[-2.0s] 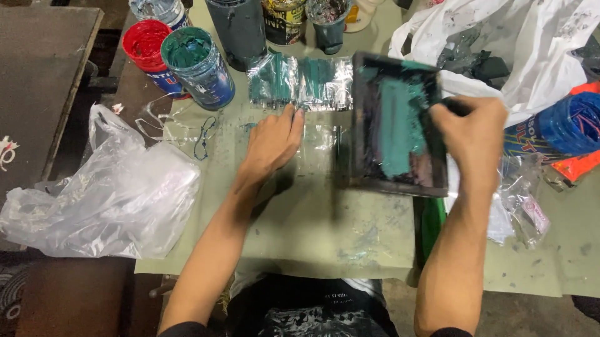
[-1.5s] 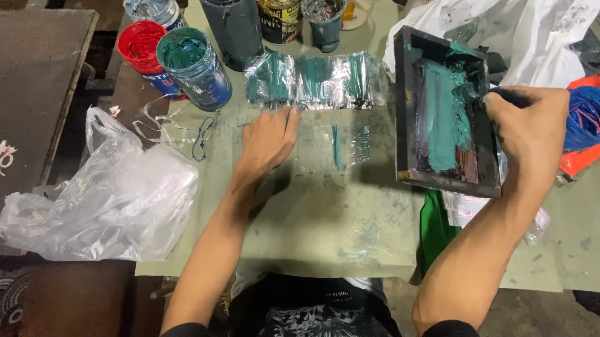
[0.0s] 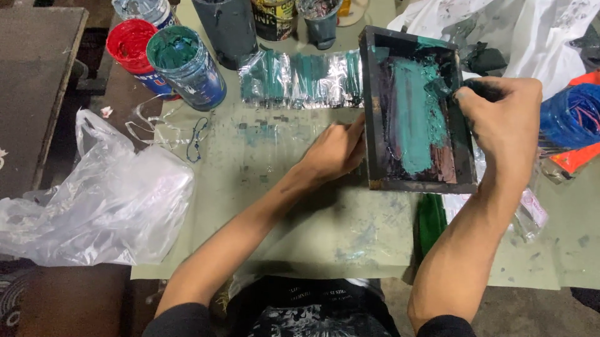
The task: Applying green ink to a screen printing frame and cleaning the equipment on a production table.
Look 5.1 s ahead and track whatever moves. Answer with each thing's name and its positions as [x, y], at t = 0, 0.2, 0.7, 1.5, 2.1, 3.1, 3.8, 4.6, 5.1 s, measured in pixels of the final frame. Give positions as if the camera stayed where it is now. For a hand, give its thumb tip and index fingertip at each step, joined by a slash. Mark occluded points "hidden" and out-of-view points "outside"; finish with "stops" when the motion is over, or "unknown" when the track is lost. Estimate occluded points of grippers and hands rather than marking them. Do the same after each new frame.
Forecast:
dark wooden screen printing frame: [417, 110] [396, 114] [321, 128] [318, 126] [316, 146] [309, 156] [306, 157] stops
small ink-covered squeegee: [469, 89] [445, 92] [366, 111] [352, 102] [375, 93] [351, 98] [343, 100] [314, 111] [321, 124]
clear plastic sheet with green stripes: [333, 149] [352, 150] stops
left hand: [371, 121]/[361, 154] [322, 131]/[330, 98] [283, 94]/[277, 79] [282, 98]/[274, 80] [285, 114]/[279, 101] [279, 127]/[265, 109] [273, 125]/[266, 115] [293, 111]/[297, 90] [287, 108]/[297, 91]
right hand: [467, 96]/[484, 110] [443, 99]/[466, 109] [362, 114]/[364, 110] [332, 115]/[337, 96] [364, 85]/[366, 82] [340, 95]/[338, 86] [335, 98]/[336, 88] [314, 129]/[309, 119] [325, 145]/[318, 139]

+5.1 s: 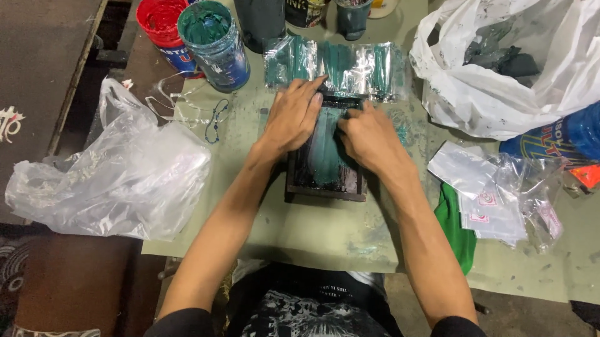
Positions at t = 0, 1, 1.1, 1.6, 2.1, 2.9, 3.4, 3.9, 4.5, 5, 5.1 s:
small ink-covered squeegee: [345, 115] [328, 96] [328, 95] [327, 104] [334, 135] [329, 152] [324, 97] [325, 159] [325, 101] [335, 155] [346, 137]
left hand: [317, 94]/[325, 78] [312, 90]/[322, 81] [312, 90]/[323, 82] [310, 89]/[323, 83] [312, 92]/[323, 87] stops
right hand: [346, 136]/[340, 130] [337, 115]/[326, 106] [337, 113]/[326, 105] [333, 119]/[326, 117] [336, 145]/[332, 147] [336, 162]/[327, 156] [326, 112]/[325, 108] [333, 170]/[322, 164] [328, 119]/[322, 117] [337, 166]/[329, 162] [349, 146]/[341, 137]

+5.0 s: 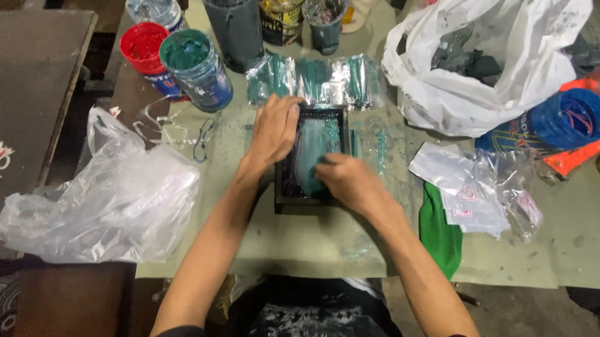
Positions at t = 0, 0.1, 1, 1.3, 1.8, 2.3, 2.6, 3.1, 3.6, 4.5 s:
dark wooden screen printing frame: [312, 155] [311, 156] [313, 156] [312, 156] [359, 134] [406, 96] [407, 90] [391, 94] [348, 111] [300, 119]
small ink-covered squeegee: [320, 164] [329, 146] [348, 128] [347, 126] [396, 105] [454, 66] [455, 58] [443, 57] [399, 73] [340, 93]
clear plastic sheet with green stripes: [367, 147] [367, 147] hidden hidden [299, 147] [315, 150] [358, 166] hidden hidden hidden
left hand: [292, 104]/[303, 103] [290, 105]/[303, 105] [292, 106]/[294, 90] [269, 127]/[267, 118] [276, 114]/[273, 117] [276, 115]/[267, 122] [360, 164]/[351, 167] [375, 153]/[369, 170] [274, 77]/[291, 69] [267, 110]/[255, 89]
right hand: [322, 174]/[315, 171] [333, 154]/[324, 146] [338, 142]/[349, 148] [334, 138]/[347, 151] [384, 108]/[389, 109] [440, 72]/[455, 86] [445, 64]/[473, 74] [432, 65]/[454, 77] [389, 80]/[398, 92] [342, 131]/[331, 112]

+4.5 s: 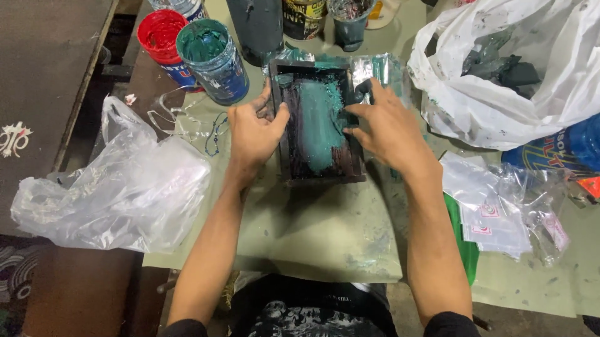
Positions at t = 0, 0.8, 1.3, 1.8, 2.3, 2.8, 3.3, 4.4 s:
dark wooden screen printing frame: [317, 121] [311, 135] [308, 151] [302, 155] stops
small ink-covered squeegee: [361, 96] [404, 78] [363, 100] [355, 98] [356, 98] [356, 96] [335, 107] [319, 117]
left hand: [283, 109]/[271, 86] [272, 110]/[280, 87] [278, 140]/[269, 122] [273, 138]/[261, 114] [274, 139]/[262, 109] [275, 141]/[263, 116] [269, 121]/[258, 114] [287, 112]/[290, 92]
right hand: [359, 136]/[349, 115] [394, 75]/[405, 68] [345, 98]/[352, 90] [341, 97]/[347, 87] [342, 97]/[346, 88] [342, 94]/[346, 86] [326, 116]/[325, 103] [321, 129]/[314, 112]

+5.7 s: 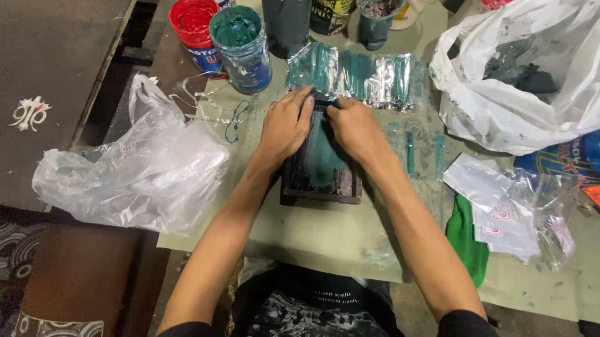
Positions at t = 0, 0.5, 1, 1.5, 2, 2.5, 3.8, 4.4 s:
dark wooden screen printing frame: [322, 150] [321, 150] [321, 151] [321, 151] [321, 152] [322, 150] [324, 150] [302, 128]
small ink-covered squeegee: [330, 103] [325, 146] [324, 106] [324, 150] [329, 106] [328, 155] [401, 123] [400, 125]
clear plastic sheet with green stripes: [404, 152] [404, 152] [404, 152] [404, 152] [404, 152] [404, 152] [378, 152] [365, 150]
left hand: [311, 96]/[313, 85] [312, 96]/[313, 85] [311, 95]/[314, 84] [311, 94]/[314, 84] [309, 94]/[315, 84] [310, 95]/[315, 86] [298, 119]/[286, 109] [279, 98]/[272, 90]
right hand: [334, 120]/[329, 117] [331, 160]/[322, 158] [327, 119]/[321, 117] [328, 162]/[324, 163] [335, 120]/[327, 116] [331, 167]/[323, 165] [392, 141]/[396, 108] [395, 142]/[396, 115]

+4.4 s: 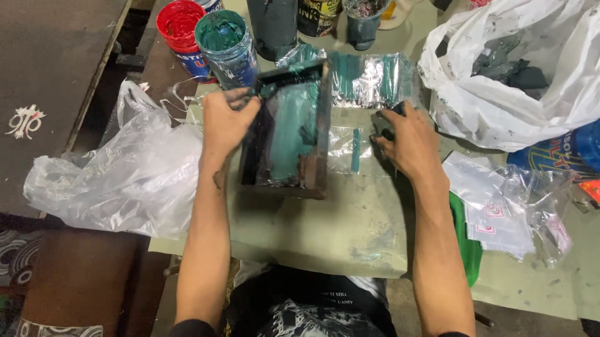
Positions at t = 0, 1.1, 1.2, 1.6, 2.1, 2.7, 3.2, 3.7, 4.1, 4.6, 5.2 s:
dark wooden screen printing frame: [286, 129] [348, 215] [344, 211] [339, 206] stops
small ink-covered squeegee: [386, 124] [427, 95] [422, 94] [434, 114] [419, 128] [421, 127] [426, 126] [434, 118] [452, 104] [471, 64] [418, 51]
clear plastic sheet with green stripes: [351, 150] [365, 143] [365, 143] [365, 143] [356, 143] [356, 142] [358, 140] [356, 132] [363, 110] [370, 87] [354, 76]
left hand: [263, 101]/[257, 93] [355, 172]/[343, 166] [354, 175]/[347, 169] [343, 139]/[340, 132] [301, 135]/[304, 83] [300, 129]/[305, 88] [301, 118]/[301, 78] [297, 105]/[295, 79] [288, 91]/[286, 62] [282, 50]/[284, 26] [291, 48]/[289, 31]
right hand: [382, 141]/[382, 114] [420, 93]/[417, 79] [410, 94]/[407, 81] [427, 117]/[423, 101] [414, 141]/[416, 116] [416, 141]/[419, 115] [419, 133]/[423, 106] [426, 121]/[430, 95] [441, 104]/[455, 80] [453, 69]/[462, 39] [412, 64]/[417, 35]

